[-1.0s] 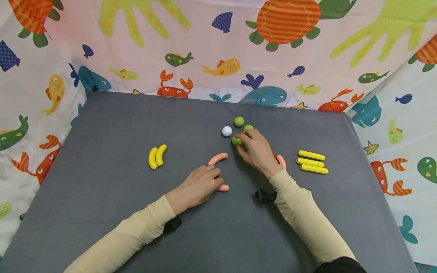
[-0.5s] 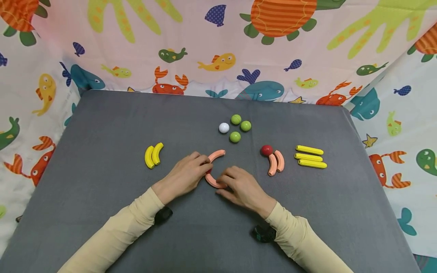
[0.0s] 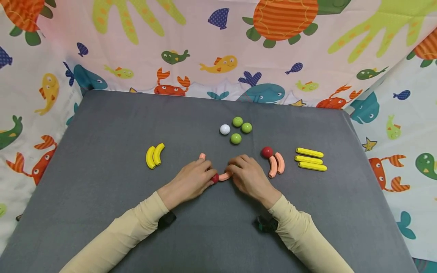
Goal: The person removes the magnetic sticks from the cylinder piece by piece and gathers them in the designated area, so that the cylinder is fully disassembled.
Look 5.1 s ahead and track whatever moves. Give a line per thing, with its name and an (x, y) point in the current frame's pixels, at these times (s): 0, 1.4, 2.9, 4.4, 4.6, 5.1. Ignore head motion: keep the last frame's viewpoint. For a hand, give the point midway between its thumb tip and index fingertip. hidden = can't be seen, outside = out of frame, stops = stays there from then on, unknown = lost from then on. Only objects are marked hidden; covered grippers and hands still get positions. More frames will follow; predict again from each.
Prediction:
pink curved magnetic stick: (202, 158) hidden (200, 159) (162, 152) stops
pink curved magnetic stick: (225, 176) (207, 186) (232, 189) (231, 189) (232, 189) hidden
red ball: (215, 178) (213, 170) (224, 168) (225, 168) (225, 169) (219, 166)
left hand: (216, 178) (209, 180) (198, 160) (226, 169) (227, 170) (221, 166)

